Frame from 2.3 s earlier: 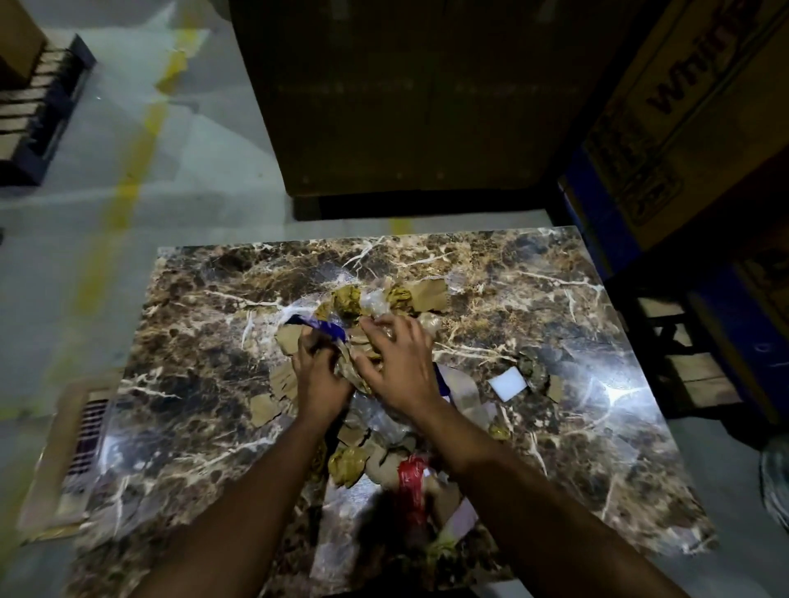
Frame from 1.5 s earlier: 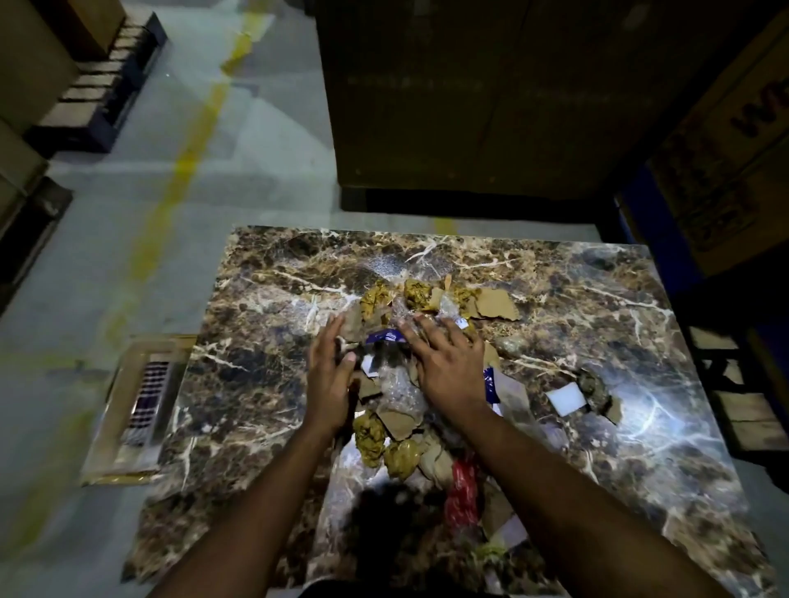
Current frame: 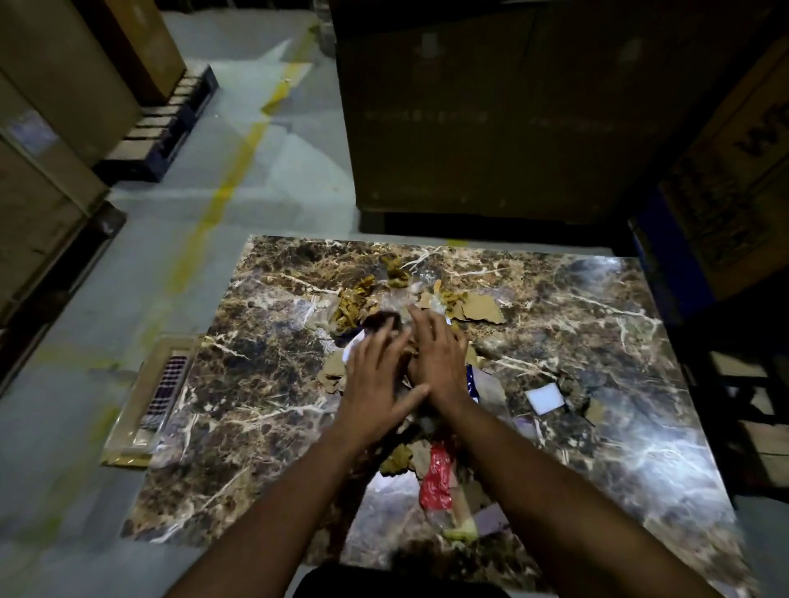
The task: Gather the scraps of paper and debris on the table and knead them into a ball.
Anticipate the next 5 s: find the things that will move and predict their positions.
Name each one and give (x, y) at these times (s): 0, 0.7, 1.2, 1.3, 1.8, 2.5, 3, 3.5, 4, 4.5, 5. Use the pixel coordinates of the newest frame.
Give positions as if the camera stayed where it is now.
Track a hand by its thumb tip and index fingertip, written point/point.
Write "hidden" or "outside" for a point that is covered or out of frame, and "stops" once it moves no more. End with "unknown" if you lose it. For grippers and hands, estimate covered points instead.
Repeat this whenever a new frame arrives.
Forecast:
bunch of colorful wrappers and paper scraps: (407, 370) (445, 377) (437, 376) (433, 379) (439, 379) (444, 377) stops
heap of brown paper and tape scraps: (401, 306) (417, 305) (382, 307) (376, 305) (401, 306) (458, 320) (463, 326) (456, 318) (445, 312) (462, 319) (471, 325)
left hand: (429, 384)/(402, 327) (444, 373)/(425, 328) (436, 372)/(419, 329) stops
right hand: (403, 344)/(410, 305) (474, 309)/(464, 292) (374, 261)/(375, 243) (357, 277)/(353, 259) (372, 284)/(373, 267) (498, 311)/(497, 309) (529, 352)/(529, 335) (478, 311)/(469, 292) (448, 330)/(456, 300) (547, 335)/(534, 325) (523, 374)/(526, 358)

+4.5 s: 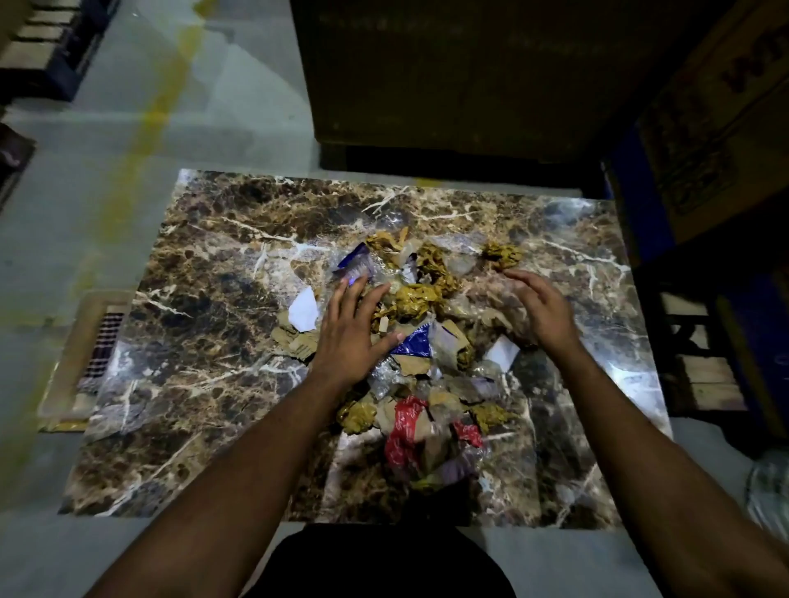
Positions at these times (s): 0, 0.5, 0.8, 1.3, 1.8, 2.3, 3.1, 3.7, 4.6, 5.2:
bunch of colorful wrappers and paper scraps: (413, 333) (411, 333) (414, 338) (409, 338) (409, 341) (410, 335) (421, 330) (415, 329) (411, 323) (389, 307)
heap of brown paper and tape scraps: (429, 269) (438, 276) (441, 280) (435, 282) (438, 278) (437, 274) (441, 269) (428, 274) (438, 268) (411, 307)
left hand: (402, 330)/(383, 282) (402, 330)/(383, 282) (401, 331)/(382, 283) (400, 330)/(380, 284) (400, 331)/(381, 286) (402, 331)/(381, 282) (363, 301)/(358, 293) (295, 374)/(266, 349) (338, 274)/(336, 242) (373, 292)/(377, 269)
right hand: (518, 285)/(506, 274) (491, 326)/(495, 308) (528, 404)/(542, 378) (444, 365)/(482, 354) (375, 470)/(454, 402) (356, 406)/(445, 361) (511, 288)/(513, 255) (523, 296)/(525, 277) (460, 352)/(486, 321) (400, 292)/(410, 263)

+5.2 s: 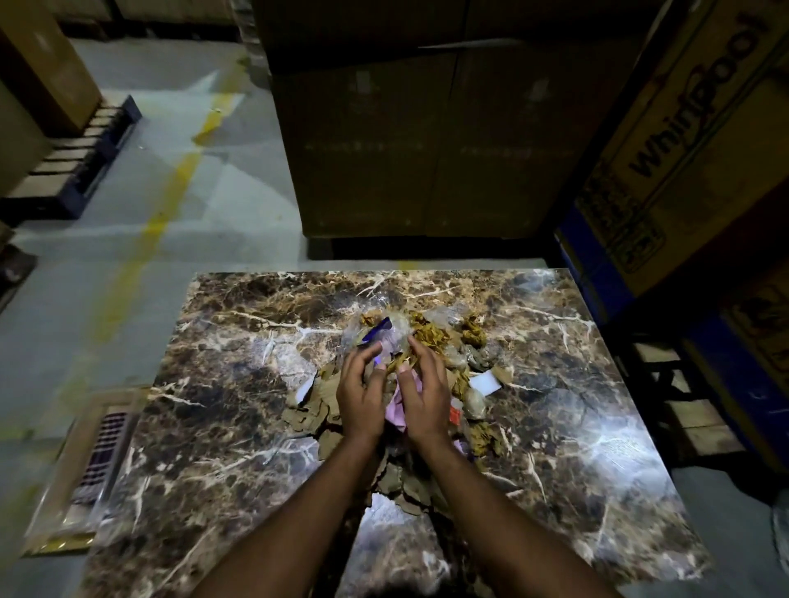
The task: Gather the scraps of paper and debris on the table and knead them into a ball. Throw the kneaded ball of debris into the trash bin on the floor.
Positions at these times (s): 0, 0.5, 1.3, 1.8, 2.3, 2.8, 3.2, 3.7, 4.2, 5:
bunch of colorful wrappers and paper scraps: (394, 376) (401, 368) (410, 355) (443, 309) (428, 352) (433, 367) (418, 386) outside outside outside
left hand: (380, 364)/(382, 344) (393, 344)/(382, 324) (378, 322)/(395, 321) (366, 352)/(412, 359) (395, 325)/(412, 317) (440, 337)/(416, 327) (418, 363)/(408, 370) outside outside outside
right hand: (403, 362)/(409, 336) (399, 351)/(410, 327) (398, 344)/(416, 321) (445, 270)/(450, 277) (436, 329)/(463, 317) (425, 352)/(421, 341) (420, 355)/(419, 348) outside outside outside

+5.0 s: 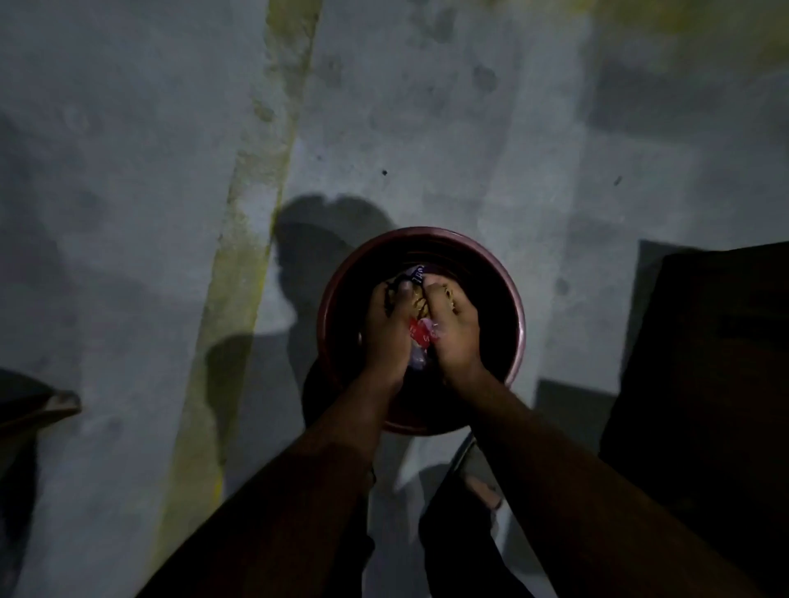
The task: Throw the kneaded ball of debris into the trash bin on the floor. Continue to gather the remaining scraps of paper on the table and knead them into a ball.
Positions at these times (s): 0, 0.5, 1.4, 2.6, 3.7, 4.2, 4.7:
left hand: (411, 277)/(410, 280) (395, 305)/(367, 292) unknown
right hand: (426, 286)/(417, 283) (451, 304)/(447, 300) unknown

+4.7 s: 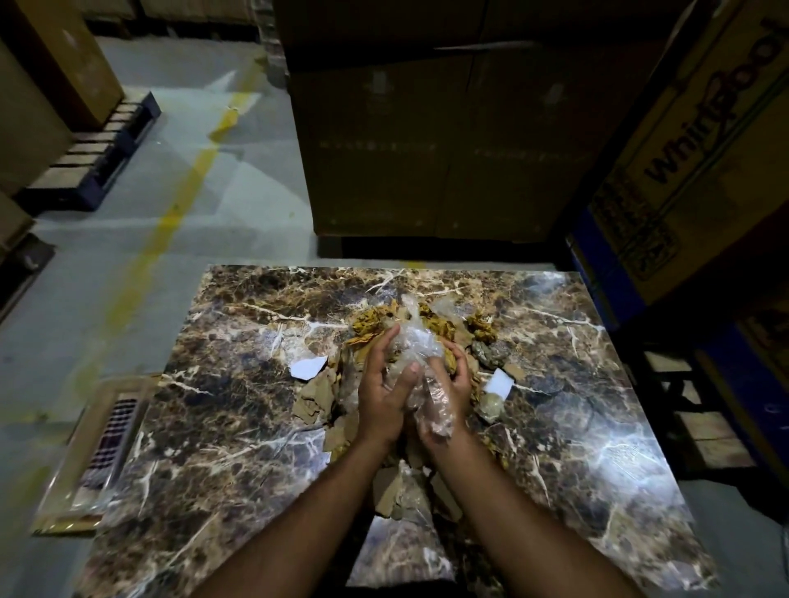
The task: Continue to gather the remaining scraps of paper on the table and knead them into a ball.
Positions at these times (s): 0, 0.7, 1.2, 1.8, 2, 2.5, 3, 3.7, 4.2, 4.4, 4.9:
wad of clear plastic and brown tape: (417, 367) (415, 357) (433, 365) (451, 362) (445, 369) (396, 387) outside outside outside outside outside
left hand: (420, 360)/(400, 325) (415, 350)/(400, 355) (433, 360)/(438, 336) (399, 356)/(415, 336) (403, 332)/(421, 325) (366, 359)/(352, 331) outside/(101, 577) outside outside outside outside
right hand: (423, 358)/(437, 340) (421, 334)/(435, 313) (432, 350)/(451, 331) (468, 341)/(449, 328) (444, 364)/(460, 336) (413, 360)/(436, 308) (111, 576)/outside outside outside outside outside

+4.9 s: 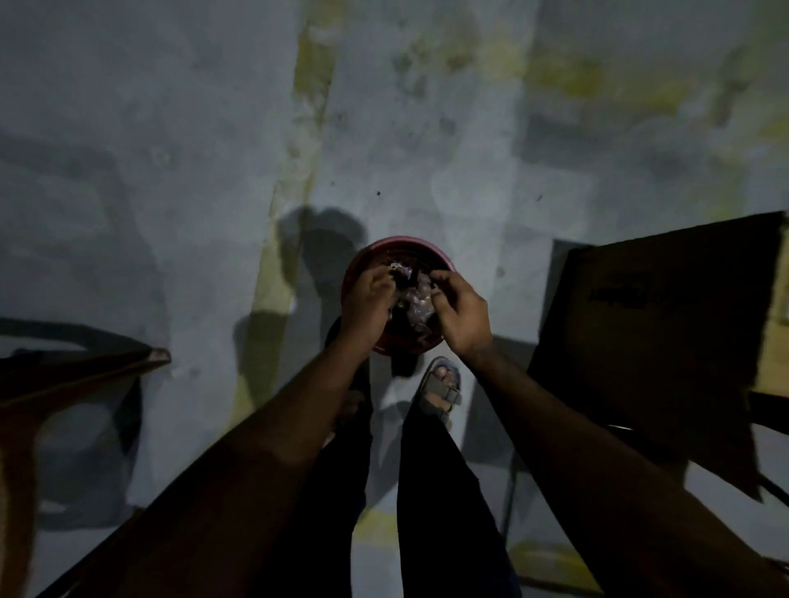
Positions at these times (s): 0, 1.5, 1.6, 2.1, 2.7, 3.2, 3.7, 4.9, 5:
left hand: (391, 290)/(388, 280) outside outside outside outside unknown
right hand: (433, 294)/(430, 278) outside outside outside outside unknown

